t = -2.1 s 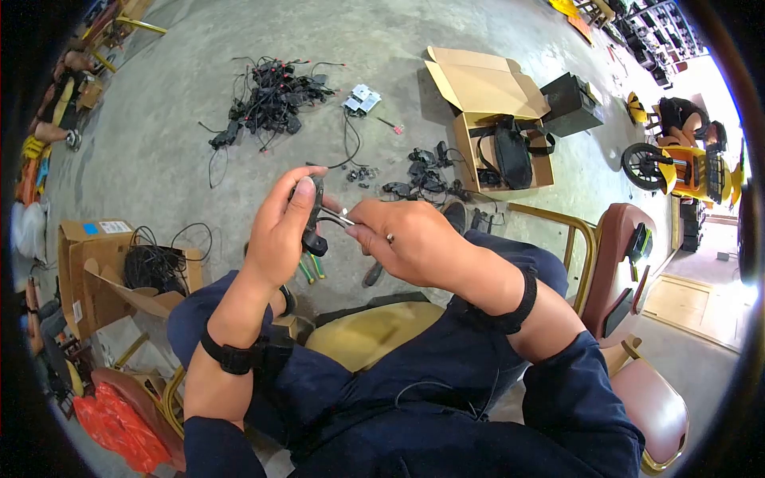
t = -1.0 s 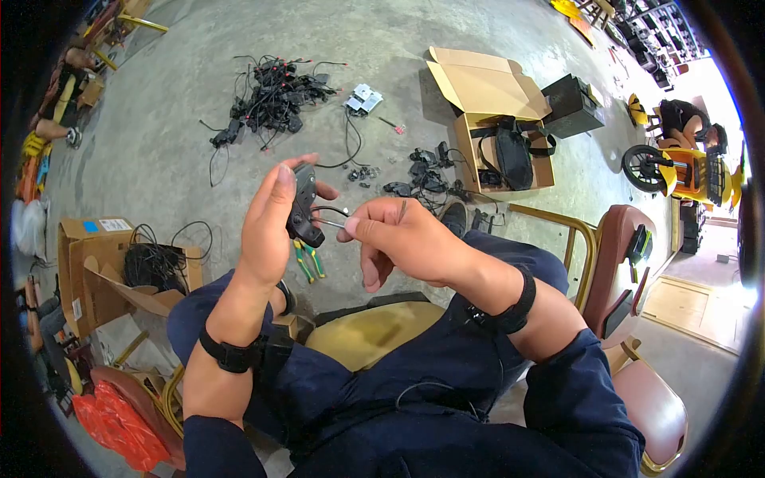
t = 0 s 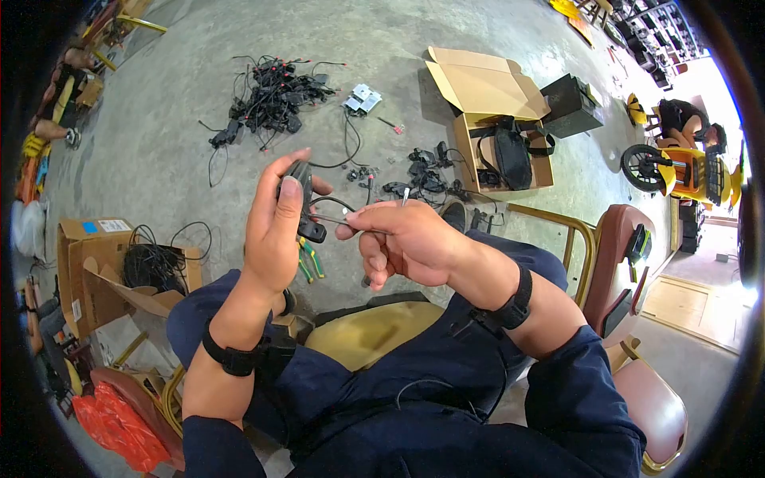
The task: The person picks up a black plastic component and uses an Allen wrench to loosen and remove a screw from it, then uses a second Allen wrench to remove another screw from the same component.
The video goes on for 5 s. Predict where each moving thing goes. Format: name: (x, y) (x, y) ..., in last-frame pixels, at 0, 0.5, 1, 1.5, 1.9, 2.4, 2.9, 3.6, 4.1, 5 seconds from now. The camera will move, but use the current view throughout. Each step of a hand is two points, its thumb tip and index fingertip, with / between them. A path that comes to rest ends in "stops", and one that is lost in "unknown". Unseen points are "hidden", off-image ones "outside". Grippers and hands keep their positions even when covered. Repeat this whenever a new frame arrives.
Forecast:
silver Allen wrench: (356, 227) (350, 233) (356, 228) (348, 235) (366, 230) (364, 209) (373, 199) (368, 199) (375, 199) (370, 202)
left hand: (291, 176)/(308, 156) (284, 172)/(310, 162) (288, 174)/(311, 161) (287, 180)/(307, 161) (300, 172)/(326, 170) (274, 179)/(313, 167) (278, 169)/(293, 143) (314, 208)/(298, 143) (263, 165)/(311, 168) (283, 166)/(320, 165)
right hand: (355, 214)/(342, 237) (356, 233)/(359, 225) (353, 212)/(341, 237) (346, 229)/(345, 241) (362, 237)/(359, 227) (358, 200)/(350, 220) (366, 190)/(352, 210) (362, 199)/(361, 211) (370, 197)/(370, 205) (367, 206)/(369, 206)

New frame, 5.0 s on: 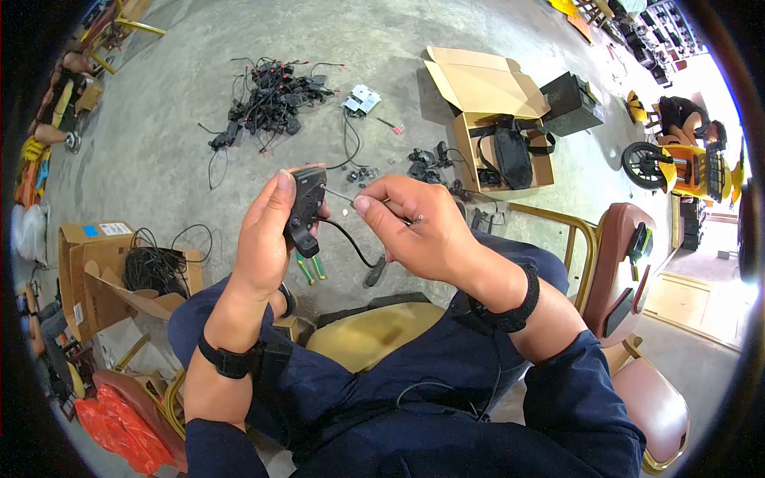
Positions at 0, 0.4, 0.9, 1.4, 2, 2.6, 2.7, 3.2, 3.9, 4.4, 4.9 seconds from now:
silver Allen wrench: (368, 204) (367, 200) (369, 209) (366, 211) (362, 218) (357, 226) (356, 226) (357, 223) (363, 231) (367, 209) (367, 209)
left hand: (280, 170)/(318, 168) (296, 179)/(319, 169) (276, 169)/(310, 170) (281, 171)/(314, 165) (290, 172)/(318, 175) (270, 166)/(307, 158) (273, 168)/(309, 159) (280, 171)/(309, 157) (289, 173)/(316, 170) (276, 171)/(313, 161) (286, 172)/(311, 159)
right hand: (365, 209)/(367, 209) (360, 205)/(358, 212) (365, 212)/(365, 199) (364, 206)/(357, 220) (377, 236)/(375, 224) (353, 222)/(350, 238) (352, 222)/(345, 236) (357, 215)/(342, 233) (365, 233)/(364, 224) (363, 210)/(360, 217) (363, 203)/(348, 218)

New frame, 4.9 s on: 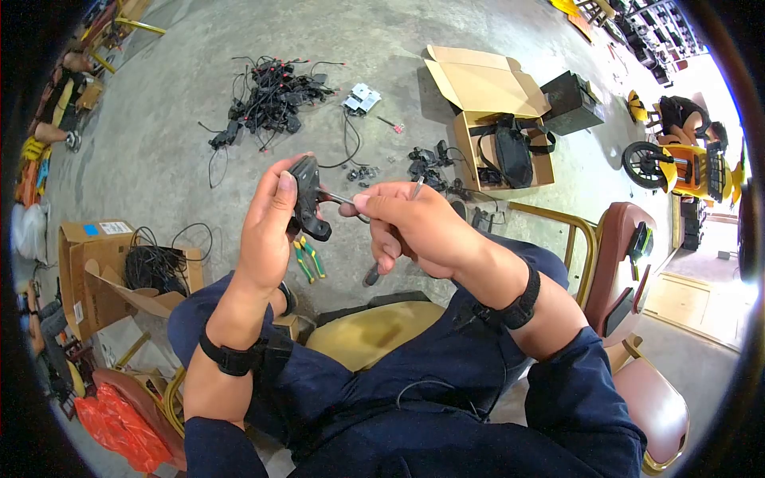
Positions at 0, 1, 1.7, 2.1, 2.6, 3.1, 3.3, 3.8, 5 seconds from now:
black plastic component with cable: (306, 197) (313, 209) (312, 207) (311, 200) (312, 203) (318, 208) (306, 197) (283, 181) (217, 215)
silver Allen wrench: (366, 207) (364, 217) (372, 199) (369, 195) (369, 198) (373, 200) (365, 196) (327, 210) (336, 207)
left hand: (284, 170)/(310, 157) (298, 178)/(321, 174) (289, 173)/(325, 167) (296, 177)/(315, 162) (297, 178)/(318, 164) (298, 172)/(328, 171) (280, 168)/(314, 174) (256, 158)/(289, 159) (183, 192)/(218, 182)
right hand: (361, 201)/(346, 216) (370, 226)/(365, 215) (370, 201)/(368, 208) (369, 186)/(350, 203) (367, 193)/(351, 206) (378, 207)/(371, 190) (368, 198)/(363, 205) (324, 217)/(331, 222) (353, 207)/(346, 225)

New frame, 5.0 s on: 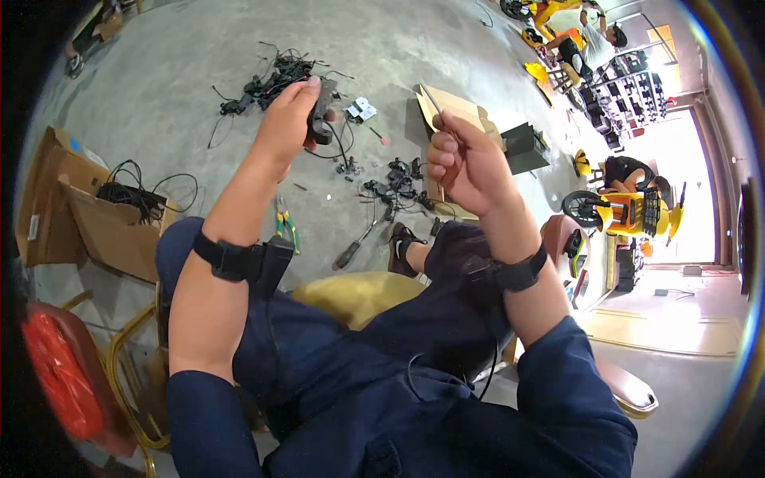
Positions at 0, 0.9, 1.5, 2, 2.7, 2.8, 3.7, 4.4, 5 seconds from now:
black plastic component with cable: (320, 111) (317, 88) (333, 84) (329, 124) (243, 140) (232, 137) (276, 107) (341, 79) (343, 77)
silver Allen wrench: (440, 114) (439, 74) (483, 82) (550, 149) (498, 130) (491, 128) (465, 106) (377, 90) (372, 95)
left hand: (315, 79)/(328, 92) (314, 72)/(318, 81) (333, 50)/(340, 66) (324, 71)/(342, 87) (218, 102)/(251, 101) (209, 101)/(240, 101) (263, 66)/(287, 81) (342, 54)/(344, 71) (342, 53)/(347, 68)
right hand: (450, 114)/(440, 124) (445, 77)/(438, 85) (487, 82)/(476, 90) (556, 156)/(536, 158) unknown

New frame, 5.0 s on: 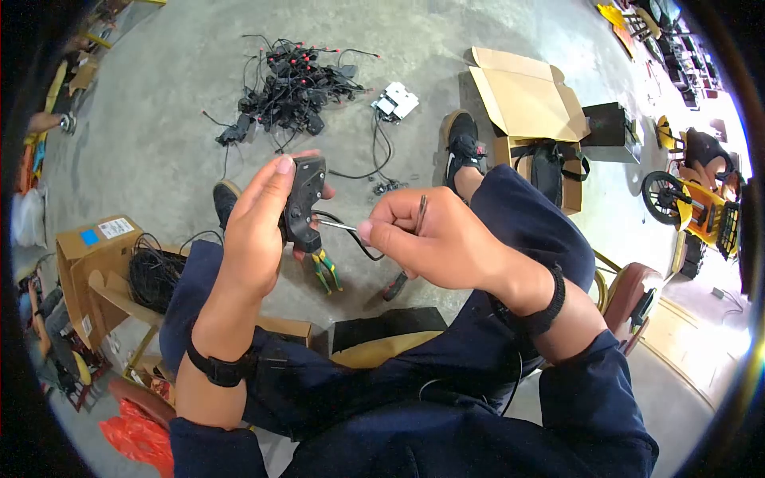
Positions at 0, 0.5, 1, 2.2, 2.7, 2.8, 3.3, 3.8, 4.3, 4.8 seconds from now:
black plastic component with cable: (305, 202) (283, 200) (241, 186) (265, 187) (274, 185) (273, 181) (290, 192) (277, 183) stops
silver Allen wrench: (365, 229) (336, 203) (335, 178) (338, 214) (340, 204) (337, 205) (343, 220) (343, 194) (342, 193) (372, 164)
left hand: (281, 157)/(315, 156) (257, 158)/(291, 152) (203, 150)/(243, 129) (232, 150)/(275, 134) (241, 151)/(277, 131) (240, 153)/(273, 131) (263, 156)/(295, 149) (242, 149)/(283, 132) (257, 155)/(286, 136) (250, 145)/(286, 137)
right hand: (367, 233)/(380, 246) (335, 198)/(347, 203) (364, 142)/(332, 165) (331, 209)/(328, 218) (337, 186)/(321, 197) (331, 193)/(318, 200) (344, 228)/(348, 214) (338, 186)/(345, 202) (340, 188)/(345, 202) (354, 171)/(368, 172)

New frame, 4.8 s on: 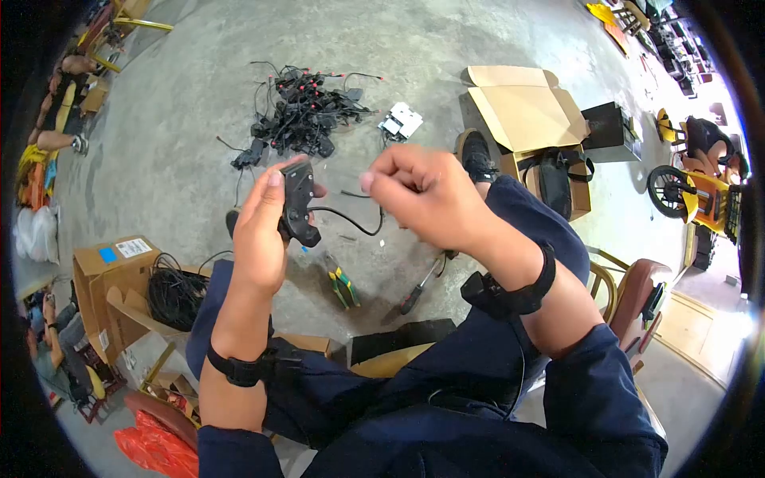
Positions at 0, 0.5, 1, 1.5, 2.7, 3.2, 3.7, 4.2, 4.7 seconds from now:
silver Allen wrench: (380, 183) (362, 192) (362, 194) (363, 192) (358, 207) (358, 207) (357, 209) (354, 210) (364, 214)
left hand: (272, 170)/(303, 161) (271, 176)/(299, 159) (277, 178)/(300, 160) (287, 183)/(302, 162) (268, 174)/(302, 161) (277, 180)/(298, 160) (284, 183)/(300, 163) (276, 180)/(302, 168) (271, 172)/(302, 161)
right hand: (365, 190)/(377, 190) (358, 181)/(362, 203) (359, 183)/(364, 204) (359, 182)/(362, 201) (356, 198)/(359, 222) (353, 196)/(356, 216) (352, 199)/(353, 220) (346, 213)/(355, 223) (356, 209)/(362, 221)

